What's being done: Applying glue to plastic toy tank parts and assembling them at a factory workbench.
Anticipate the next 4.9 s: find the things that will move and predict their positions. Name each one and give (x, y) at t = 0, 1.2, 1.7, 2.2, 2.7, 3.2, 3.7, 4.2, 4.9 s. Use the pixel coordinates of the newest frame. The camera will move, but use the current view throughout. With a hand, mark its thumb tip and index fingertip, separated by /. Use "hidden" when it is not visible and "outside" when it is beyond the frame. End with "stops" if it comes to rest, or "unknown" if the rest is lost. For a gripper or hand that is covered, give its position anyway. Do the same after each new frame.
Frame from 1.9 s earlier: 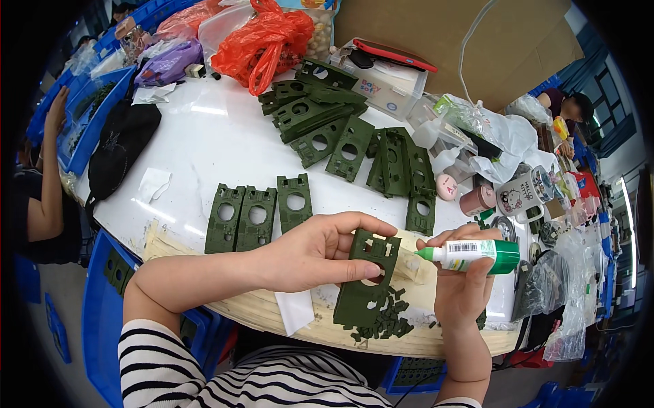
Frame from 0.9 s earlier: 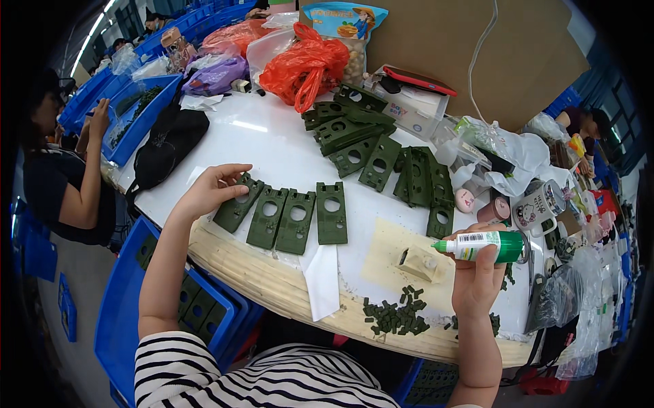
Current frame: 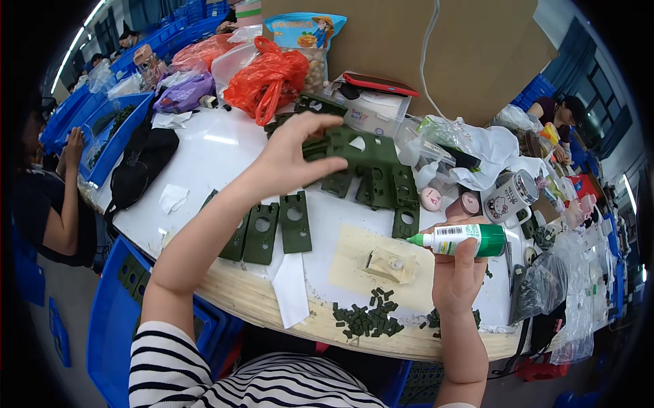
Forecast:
green and white glue bottle: (460, 240) (451, 241) (450, 240) (449, 241) (451, 242) (465, 239) (417, 257) (415, 259) (411, 261)
green plastic tank hull: (362, 149) (375, 231) (374, 231) (374, 230) (374, 230) (356, 236) (358, 280) stops
left hand: (337, 165)/(338, 122) (339, 260)/(357, 210) (340, 259)/(357, 210) unknown
right hand: (473, 242)/(458, 228) (445, 247)/(447, 226) (450, 247)/(449, 225) (447, 246)/(446, 227) (451, 245)/(448, 227) (482, 244)/(459, 227) (414, 277)/(411, 242) unknown

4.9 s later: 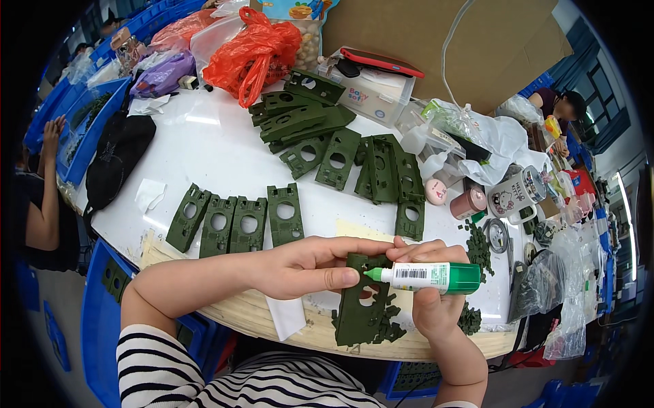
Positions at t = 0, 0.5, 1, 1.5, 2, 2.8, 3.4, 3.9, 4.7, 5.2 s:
green and white glue bottle: (426, 276) (424, 278) (424, 279) (450, 266) (448, 267) (449, 268) (448, 270) (451, 267) (462, 260) (490, 261)
green plastic tank hull: (363, 300) (362, 299) (362, 300) (360, 300) (361, 300) (360, 300) (362, 299) (360, 298) (360, 298) (343, 247)
left hand: (355, 275)/(388, 246) (354, 274)/(388, 245) (355, 274)/(389, 246) (353, 271)/(389, 245) (352, 272)/(390, 246) (352, 270)/(390, 245) (352, 268)/(391, 245) (352, 268)/(390, 243) (352, 267)/(388, 244) (323, 191)/(361, 194)
right hand: (420, 302)/(420, 256) (415, 302)/(417, 257) (415, 302)/(416, 258) (459, 274)/(442, 248) (456, 274)/(442, 248) (458, 278)/(443, 249) (452, 282)/(440, 252) (456, 277)/(442, 251) (485, 269)/(457, 246) (469, 258)/(490, 236)

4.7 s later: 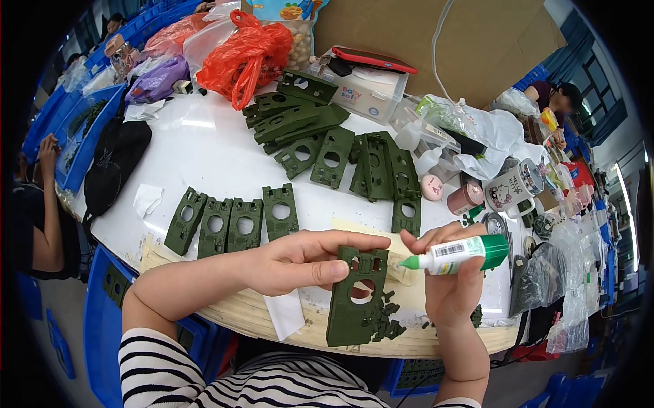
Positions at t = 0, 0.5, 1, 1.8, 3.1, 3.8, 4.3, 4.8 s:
green and white glue bottle: (458, 254) (487, 254) (418, 296) stops
green plastic tank hull: (357, 296) (338, 245) (346, 229) (339, 203) (344, 245) (346, 249) stops
small green plastic hatch piece: hidden hidden hidden (416, 199) (384, 238) (382, 238) stops
left hand: (347, 265)/(383, 241) (316, 189)/(355, 191) (314, 180)/(359, 181) (319, 185)/(348, 166) (340, 281)/(349, 226) (347, 283)/(354, 232) unknown
right hand: (482, 262)/(454, 240) (467, 252)/(487, 229) (451, 276)/(452, 262) (427, 211)/(421, 198) (387, 251)/(388, 243) stops

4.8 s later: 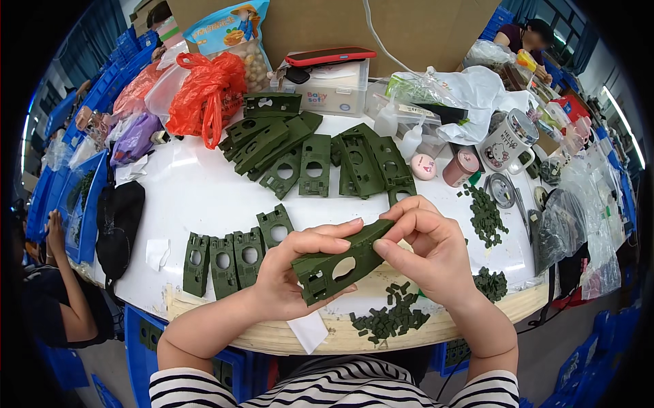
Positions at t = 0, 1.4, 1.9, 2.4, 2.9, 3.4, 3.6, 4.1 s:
green plastic tank hull: (341, 261) (310, 199) (311, 201) (337, 234) (346, 256) (353, 264) (354, 265) (357, 271)
small green oblong plastic piece: hidden hidden hidden (388, 235) (391, 236) (385, 251) (382, 252) (378, 257)
left hand: (352, 292)/(346, 245) (309, 218)/(304, 163) (305, 208)/(312, 162) (326, 239)/(341, 190) (334, 266)/(352, 216) (343, 285)/(359, 224) (344, 287)/(359, 224) (349, 295)/(365, 232)
right hand: (381, 249)/(384, 245) (353, 319)/(357, 309) (367, 299)/(356, 289) (396, 238)/(384, 228) (398, 236)/(391, 233) (390, 256)/(390, 249) (387, 259)/(387, 252) (384, 266)/(386, 259)

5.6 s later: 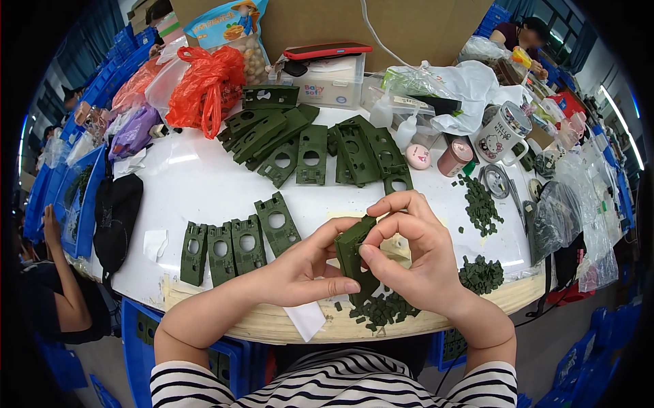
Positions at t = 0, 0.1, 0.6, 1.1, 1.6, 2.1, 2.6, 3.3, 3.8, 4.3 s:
green plastic tank hull: (357, 259) (357, 259) (356, 261) (357, 271) (359, 275) (339, 281) (330, 235) (323, 223) (321, 222) (326, 225)
left hand: (354, 288)/(367, 227) (354, 288)/(367, 228) (356, 290)/(367, 229) (348, 291)/(368, 229) (348, 296)/(371, 235) (320, 268)/(361, 279) (341, 270)/(345, 188) (337, 252)/(343, 190) stops
right hand: (367, 255)/(374, 248) (367, 255)/(373, 248) (365, 255)/(376, 248) (374, 254)/(373, 241) (371, 254)/(372, 246) (378, 291)/(365, 213) (353, 271)/(378, 213) (465, 260)/(471, 259) stops

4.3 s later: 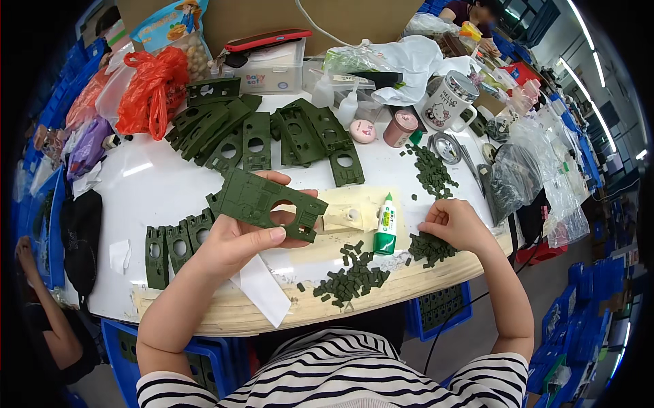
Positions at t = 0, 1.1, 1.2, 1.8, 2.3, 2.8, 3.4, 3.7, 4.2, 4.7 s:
tiny green plastic cover piece: hidden (322, 197) (323, 196) (312, 223) (312, 221) (309, 224) (308, 225) (308, 225) (318, 212) (311, 222)
left hand: (286, 233)/(286, 174) (280, 222)/(281, 173) (279, 221)/(281, 172) (282, 220)/(280, 171) stops
right hand: (427, 226)/(433, 225) (332, 204)/(315, 182) (332, 205)/(320, 184) (324, 228)/(321, 218) (326, 225)/(323, 218) (318, 227)/(317, 219) (318, 228)/(318, 220) (318, 229)/(319, 220) (325, 217)/(324, 212) (319, 227)/(319, 220)

